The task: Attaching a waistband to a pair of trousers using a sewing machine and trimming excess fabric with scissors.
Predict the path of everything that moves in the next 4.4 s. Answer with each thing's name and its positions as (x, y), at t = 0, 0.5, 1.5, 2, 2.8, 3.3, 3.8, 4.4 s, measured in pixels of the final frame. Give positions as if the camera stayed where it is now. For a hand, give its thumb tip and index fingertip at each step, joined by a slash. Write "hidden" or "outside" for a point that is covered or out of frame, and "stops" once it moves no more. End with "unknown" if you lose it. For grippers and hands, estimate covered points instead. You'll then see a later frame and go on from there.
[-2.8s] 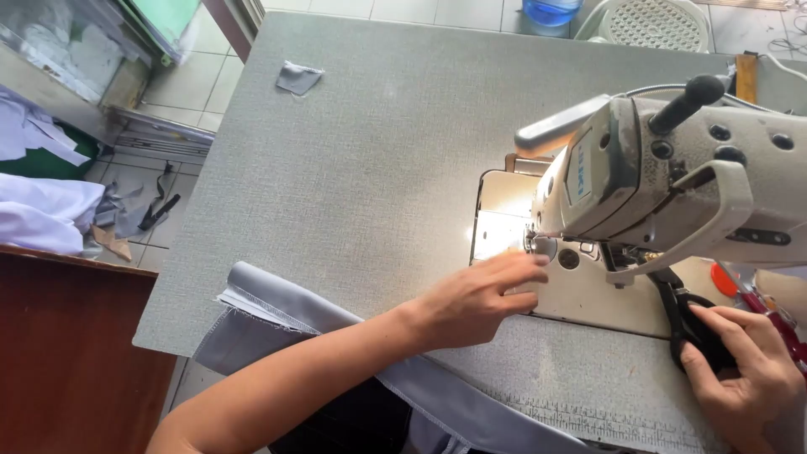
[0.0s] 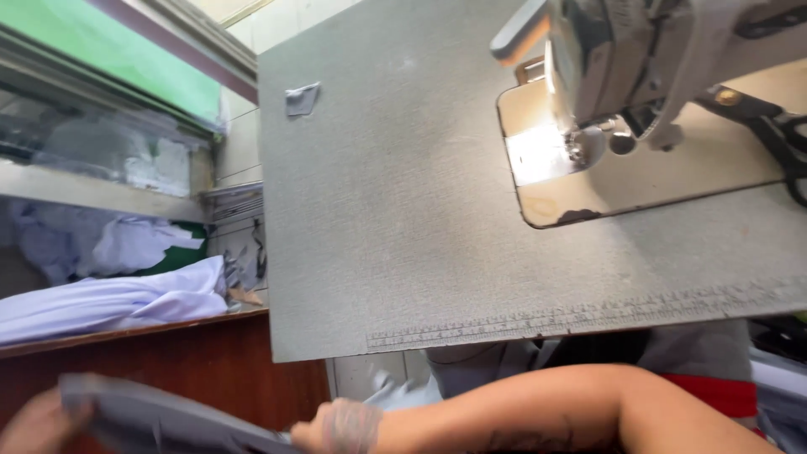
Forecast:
grey trousers: (177, 422) (436, 305) (482, 330) (479, 326) (487, 323) (491, 329) stops
left hand: (73, 387)/(95, 365) (496, 175)/(474, 169) (577, 192)/(565, 204) (590, 193)/(572, 207) (595, 199)/(592, 201) (580, 224)/(584, 217) (571, 213)/(567, 229) (576, 218)/(573, 219)
right hand: (302, 453)/(305, 439) (594, 404)/(567, 399) (577, 223)/(583, 215) (581, 227)/(598, 248) (584, 223)/(578, 238) (583, 229)/(575, 241) (569, 235)/(570, 246) (572, 232)/(568, 243)

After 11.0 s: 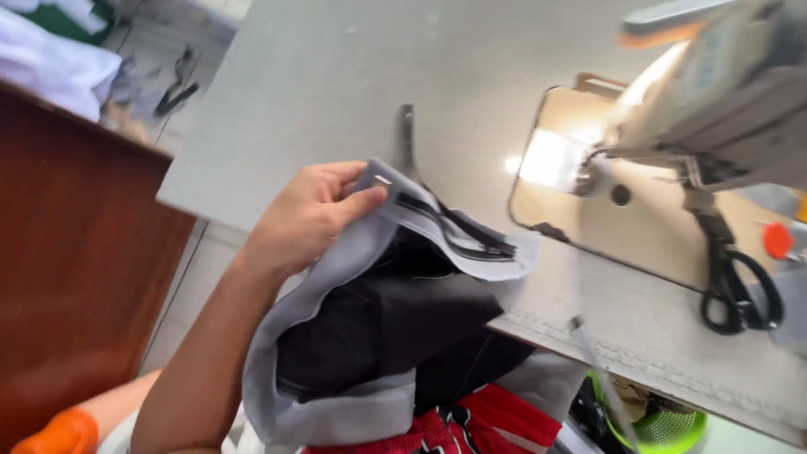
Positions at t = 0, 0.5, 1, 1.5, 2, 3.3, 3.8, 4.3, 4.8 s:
grey trousers: (372, 315) (345, 345) (334, 356) (341, 377) (344, 378) (360, 375) (367, 367) (415, 303) (479, 329)
red-handled screwdriver: hidden (506, 371) (518, 387) (511, 393) (513, 390) (503, 389) (535, 391) (699, 391) (794, 268)
left hand: (388, 190)/(399, 185) (365, 208)/(394, 248) (379, 256)/(420, 271) (413, 277)/(412, 296) (405, 262)/(388, 298) (409, 272)/(415, 273) (415, 265)/(413, 279) (377, 217)/(403, 240) (461, 253)/(478, 238)

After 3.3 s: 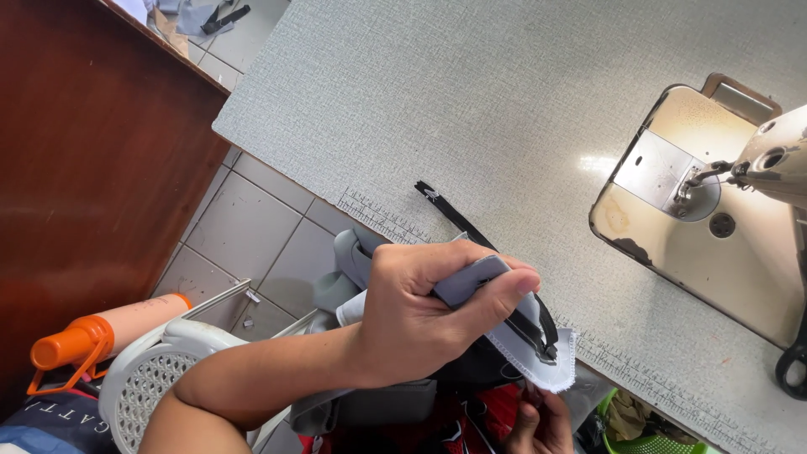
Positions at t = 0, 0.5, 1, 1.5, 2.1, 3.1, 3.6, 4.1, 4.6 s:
grey trousers: (448, 385) (453, 375) (513, 314) (586, 360) (507, 378) (504, 374) (518, 373) (516, 371) (503, 385)
red-handled screwdriver: (531, 395) (570, 407) (738, 442) outside hidden hidden hidden hidden hidden
left hand: (524, 282)/(525, 282) (528, 273)/(516, 286) (496, 209)/(506, 238) (588, 271)/(600, 254) (606, 327)/(618, 325) (593, 281)/(603, 274) (603, 315)/(611, 321) (609, 300)/(611, 300) (625, 348)/(613, 343)
right hand: (531, 404)/(543, 393) (563, 402)/(572, 391) outside outside (575, 362)/(557, 345) (590, 350)/(571, 366) (586, 361)/(570, 373) (592, 346)/(569, 352) (577, 367)/(567, 353)

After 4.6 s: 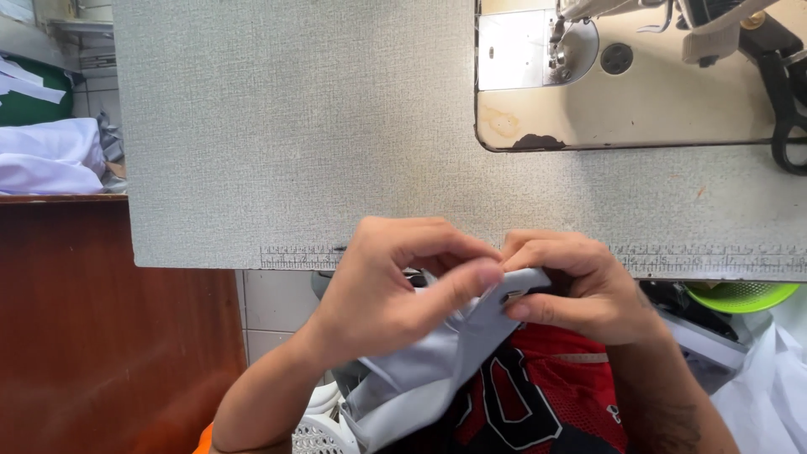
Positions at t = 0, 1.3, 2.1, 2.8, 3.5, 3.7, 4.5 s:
grey trousers: (422, 372) (414, 331) (232, 381) outside (373, 211) (375, 203) (366, 184)
left hand: (506, 281)/(501, 278) (400, 324)/(412, 280) (98, 385)/(157, 372) outside (572, 112)/(518, 88) (555, 91)/(506, 82) (532, 57)/(518, 57)
right hand: (507, 305)/(497, 294) (478, 298)/(499, 248) (320, 340)/(291, 321) (118, 336)/(171, 310) (545, 207)/(573, 164) (523, 193)/(549, 114) (526, 145)/(542, 94)

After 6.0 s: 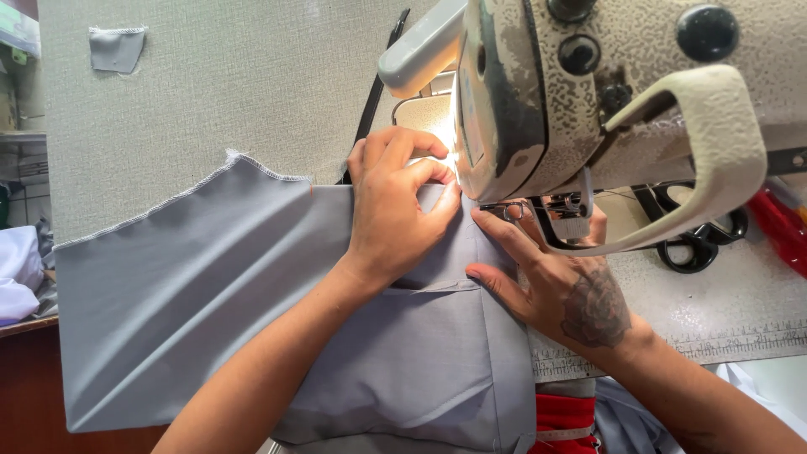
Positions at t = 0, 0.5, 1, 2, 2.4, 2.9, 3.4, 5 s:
grey trousers: (334, 309) (335, 311) (334, 311) (335, 307) (333, 308) (329, 308) (308, 309) (323, 288)
left hand: (453, 185)/(447, 191) (452, 183)/(444, 189) (453, 180)/(444, 186) (451, 172)/(444, 181) (450, 171)/(444, 177) (450, 166)/(442, 170) (456, 221)/(457, 204) (474, 238)/(479, 198)

